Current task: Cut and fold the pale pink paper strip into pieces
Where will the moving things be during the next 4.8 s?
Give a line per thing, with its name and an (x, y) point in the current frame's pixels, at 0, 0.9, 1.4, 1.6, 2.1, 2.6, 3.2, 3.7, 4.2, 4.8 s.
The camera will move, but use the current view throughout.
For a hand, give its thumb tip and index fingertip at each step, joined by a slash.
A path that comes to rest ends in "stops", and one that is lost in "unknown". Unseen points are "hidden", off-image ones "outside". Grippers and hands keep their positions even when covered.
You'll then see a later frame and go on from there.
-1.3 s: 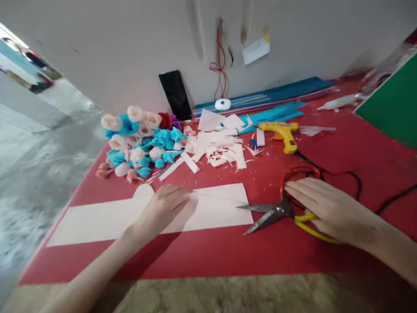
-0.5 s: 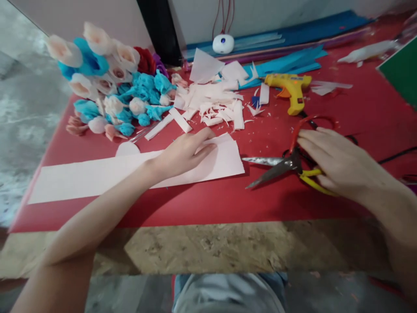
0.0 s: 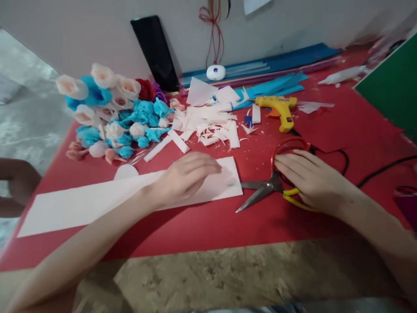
pale pink paper strip: (134, 195) (145, 189) (146, 186) (144, 187) (143, 188) (143, 188) (140, 189) stops
scissors with red and yellow handles: (275, 184) (262, 186) (267, 188) (267, 190) (258, 190) (263, 193) (250, 194) (251, 195) (246, 194) (243, 198)
left hand: (207, 173)/(222, 172) (212, 185)/(227, 175) stops
right hand: (293, 179)/(275, 165) (281, 175)/(261, 169) (286, 179)/(267, 175) (287, 181)/(268, 173) (274, 182)/(260, 176) (280, 186)/(266, 174) (264, 184)/(257, 180) (265, 186)/(262, 184) (262, 184)/(256, 183) (258, 188)/(256, 189)

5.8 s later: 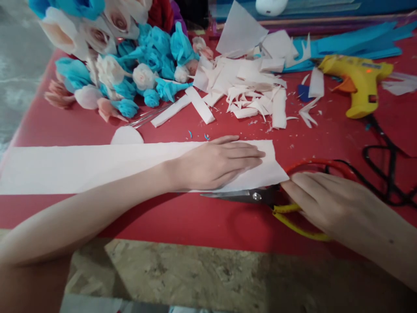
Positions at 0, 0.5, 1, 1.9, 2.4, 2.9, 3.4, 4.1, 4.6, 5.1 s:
pale pink paper strip: (143, 167) (145, 168) (176, 174) (178, 173) (176, 173) (177, 172) (174, 172) (178, 171) stops
scissors with red and yellow handles: (266, 197) (274, 196) (325, 196) (321, 194) (312, 193) (316, 197) (299, 195) (302, 199) (295, 199) (282, 196)
left hand: (242, 171)/(264, 166) (242, 177)/(267, 175) (240, 182)/(260, 179) (241, 179)/(261, 174) (242, 181)/(260, 174) (243, 178)/(261, 174) (241, 178)/(260, 174) (240, 176)/(260, 175) stops
right hand: (300, 188)/(288, 192) (314, 188)/(297, 193) (377, 188)/(343, 185) (362, 196)/(333, 182) (349, 197)/(322, 182) (356, 192)/(335, 190) (331, 195)/(322, 191) (335, 195)/(323, 199) (327, 198)/(315, 193) (312, 195)/(303, 191)

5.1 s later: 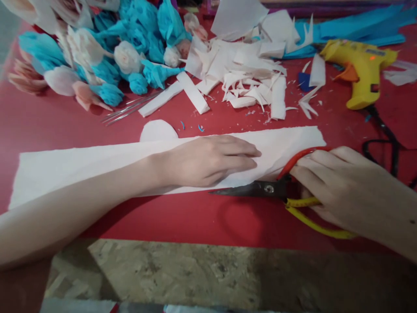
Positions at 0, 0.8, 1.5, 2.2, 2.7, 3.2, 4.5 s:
pale pink paper strip: (169, 166) (168, 166) (171, 168) (231, 150) (231, 152) (210, 154) (216, 155)
scissors with red and yellow handles: (280, 190) (285, 200) (275, 200) (323, 193) (320, 192) hidden (332, 195)
left hand: (234, 170)/(256, 170) (232, 168)/(258, 168) (276, 143)/(287, 132) (347, 129)/(333, 122) (251, 149)/(262, 152) (236, 157)/(250, 157) (235, 158)/(248, 157)
right hand: (310, 188)/(301, 184) (316, 193)/(305, 189) (310, 196)/(298, 193) (384, 184)/(344, 176) (370, 191)/(345, 182) unknown

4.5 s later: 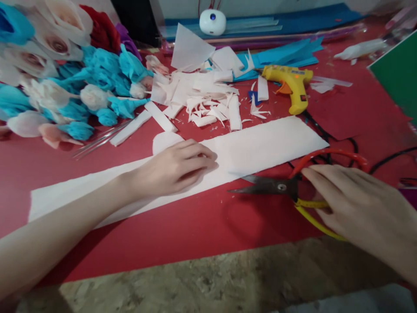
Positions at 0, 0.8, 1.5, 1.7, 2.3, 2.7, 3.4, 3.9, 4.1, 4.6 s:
pale pink paper strip: (186, 171) (182, 171) (184, 172) (184, 170) (187, 171) (189, 170) (192, 168) stops
scissors with red and yellow handles: (291, 188) (266, 179) (270, 181) (267, 183) (260, 186) (261, 188) (249, 189) (250, 188) (243, 190) (238, 190)
right hand: (323, 195)/(304, 173) (289, 173)/(273, 167) (291, 176)/(279, 167) (286, 177)/(274, 168) (284, 178)/(267, 169) (279, 180)/(271, 171) (268, 182)/(268, 178) (270, 186)/(264, 180) (263, 187)/(256, 182) (250, 198)/(255, 181)

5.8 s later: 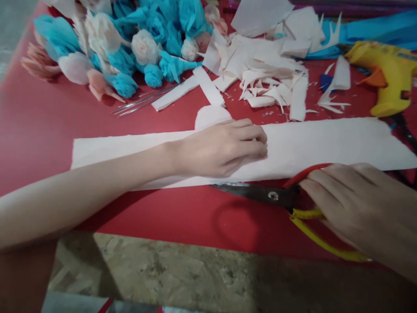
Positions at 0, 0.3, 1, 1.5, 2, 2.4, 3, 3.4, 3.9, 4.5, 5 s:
pale pink paper strip: (240, 155) (240, 154) (240, 155) (233, 156) (257, 157) (264, 158) (270, 156) (309, 160) (290, 158) (290, 154) (280, 155)
scissors with red and yellow handles: (284, 197) (279, 195) (264, 192) (260, 193) (280, 195) (283, 197) (279, 196) (286, 193) (304, 193) (324, 202) (320, 204)
left hand: (257, 156)/(267, 159) (257, 156)/(267, 160) (254, 157)/(265, 158) (256, 157)/(269, 158) (258, 150)/(268, 163) (288, 140)/(306, 145) outside (307, 142)/(315, 162) (239, 171)/(262, 179) (242, 169)/(264, 176) (241, 170)/(261, 180)
right hand: (326, 195)/(310, 192) (321, 196)/(303, 188) (291, 182)/(285, 184) (289, 182)/(283, 189) (315, 192)/(312, 202) (316, 198)/(313, 202) (303, 202)/(297, 191) (310, 199)/(309, 194) (344, 192)/(328, 187) (375, 195)/(342, 164) (356, 209)/(319, 194)

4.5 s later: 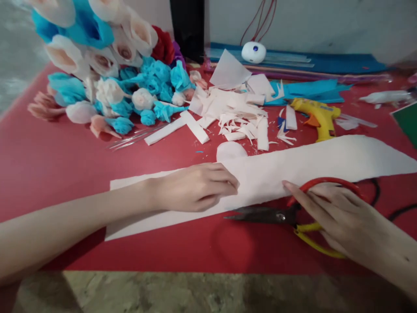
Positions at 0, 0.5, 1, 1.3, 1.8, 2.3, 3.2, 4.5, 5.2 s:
pale pink paper strip: (257, 179) (250, 180) (251, 180) (251, 179) (252, 179) (249, 180) (248, 181) (246, 181) (244, 180)
scissors with red and yellow handles: (289, 217) (288, 219) (288, 220) (285, 215) (268, 213) (266, 212) (271, 221) (255, 223) (232, 223)
left hand: (222, 193)/(240, 198) (221, 193)/(239, 201) (222, 193)/(239, 198) (223, 196)/(238, 197) (227, 208)/(240, 195) (218, 193)/(240, 195) (216, 195)/(240, 197) (217, 195)/(240, 197) (219, 189)/(244, 181)
right hand: (323, 208)/(293, 185) (311, 220)/(287, 209) (320, 232)/(284, 210) (314, 223)/(284, 202) (284, 215)/(267, 198) (286, 211)/(263, 198) (294, 222)/(271, 200) (279, 219)/(256, 199) (250, 218)/(234, 202)

